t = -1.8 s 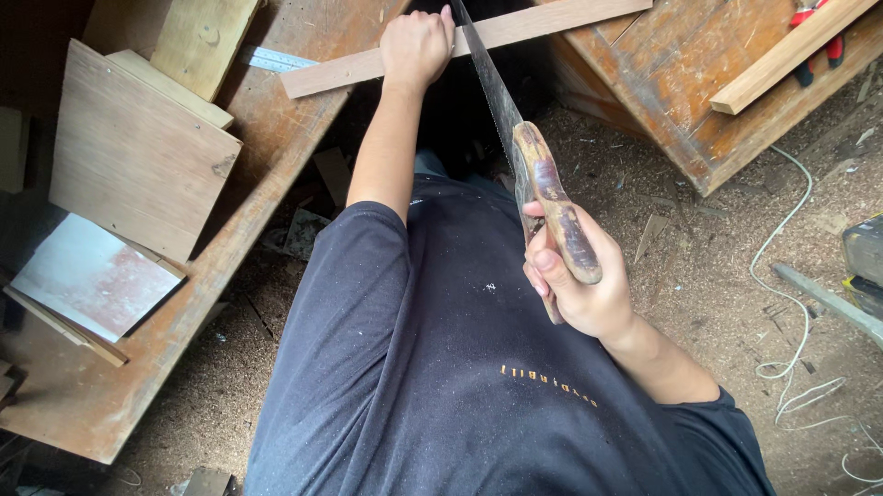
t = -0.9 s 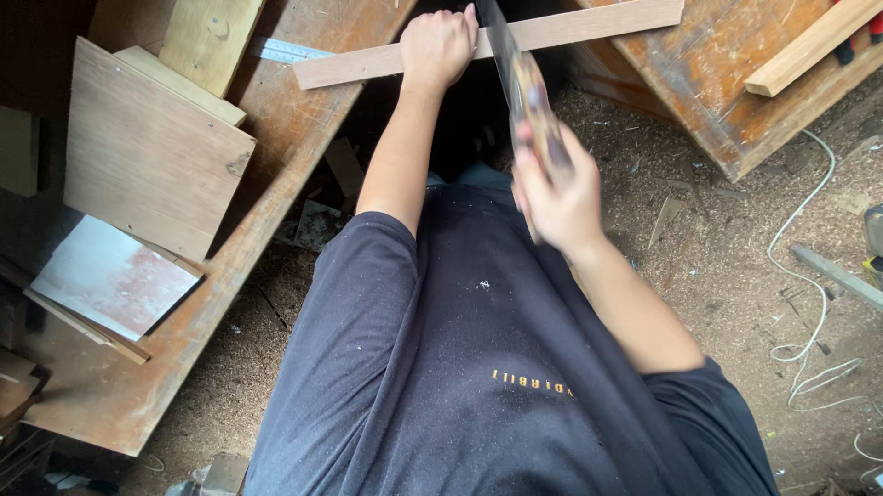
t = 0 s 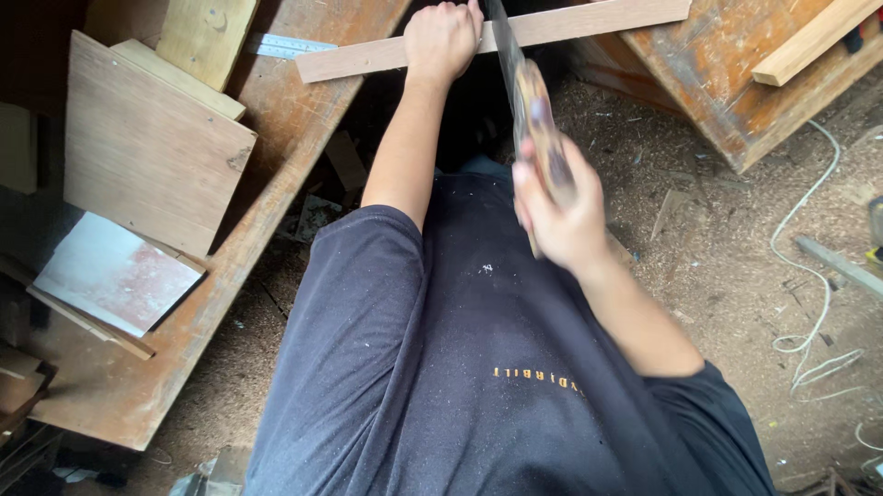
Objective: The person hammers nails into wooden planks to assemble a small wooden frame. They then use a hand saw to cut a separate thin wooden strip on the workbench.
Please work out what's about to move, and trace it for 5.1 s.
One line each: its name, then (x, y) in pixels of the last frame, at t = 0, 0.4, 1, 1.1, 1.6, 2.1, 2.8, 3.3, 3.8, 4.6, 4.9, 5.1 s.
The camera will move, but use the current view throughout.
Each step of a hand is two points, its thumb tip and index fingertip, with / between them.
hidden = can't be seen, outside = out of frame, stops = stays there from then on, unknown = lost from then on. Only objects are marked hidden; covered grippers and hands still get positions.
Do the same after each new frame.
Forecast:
hand saw with wooden handle: (528, 85) (523, 60) (554, 117) (553, 143) (541, 76) (528, 40) (534, 39) (543, 81) (547, 97) (546, 99) (525, 57) (559, 124)
thin wooden strip: (493, 36) (495, 31) (502, 20) (499, 36) (498, 26) (496, 23) (497, 27) (497, 24) stops
right hand: (517, 168)/(519, 145) (511, 139)/(514, 122) (540, 229)/(542, 201) (545, 241)/(547, 215) (527, 161)/(527, 140) (513, 125)/(514, 104) (523, 127)/(524, 102) (537, 182)/(533, 162) (549, 200)/(547, 177) (540, 200)/(538, 179) (517, 153)/(520, 132) (556, 229)/(554, 205)

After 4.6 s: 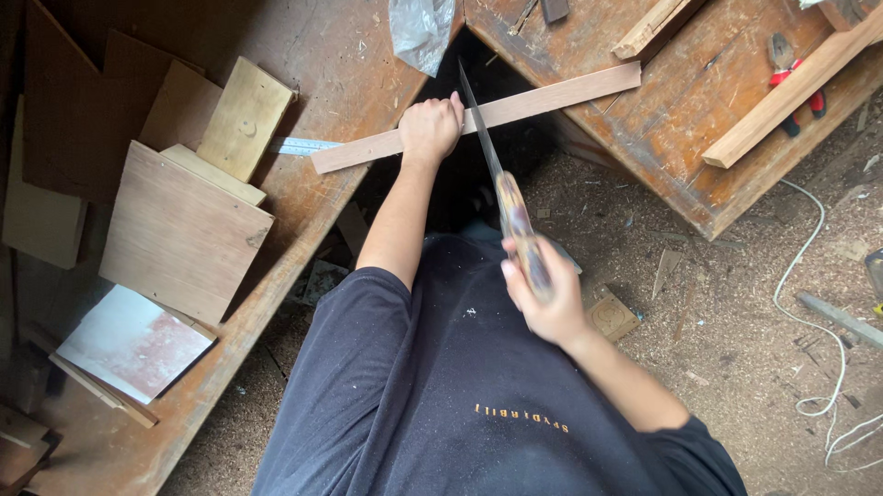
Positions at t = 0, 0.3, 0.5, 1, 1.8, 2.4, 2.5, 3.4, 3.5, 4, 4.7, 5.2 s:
hand saw with wooden handle: (505, 185) (489, 151) (516, 204) (491, 148) (500, 167) (487, 146) (504, 166) (509, 202) (508, 204) (502, 171) (492, 172) (499, 169)
right hand: (505, 266)/(503, 249) (488, 227)/(489, 209) (520, 292)/(517, 271) (490, 219)/(488, 203) (499, 245)/(496, 228) (486, 223)/(486, 205) (505, 237)/(502, 219) (512, 289)/(508, 268) (509, 287)/(507, 265) (499, 246)/(497, 230) (489, 250)/(489, 233) (501, 247)/(499, 228)

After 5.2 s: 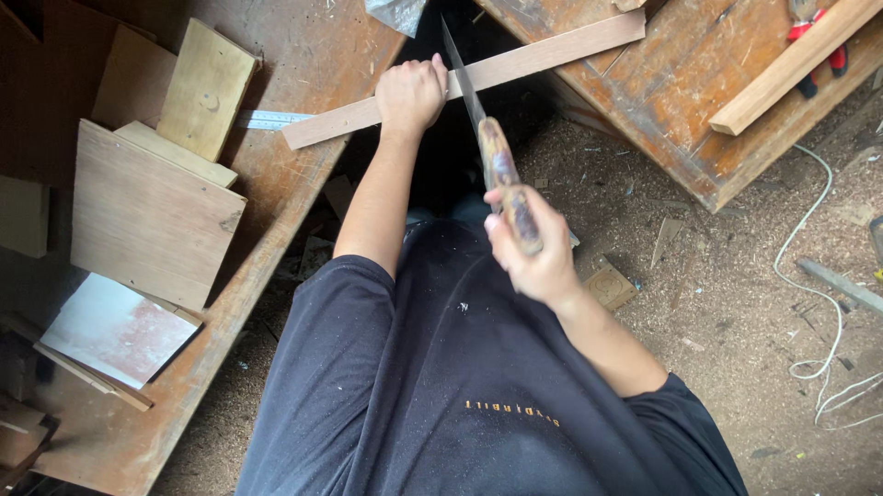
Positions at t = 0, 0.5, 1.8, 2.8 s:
hand saw with wooden handle: (490, 135) (491, 138) (498, 140) (544, 154)
right hand: (492, 222)/(489, 201) (493, 226)/(488, 207) (503, 231)/(500, 206) (550, 216)/(543, 203)

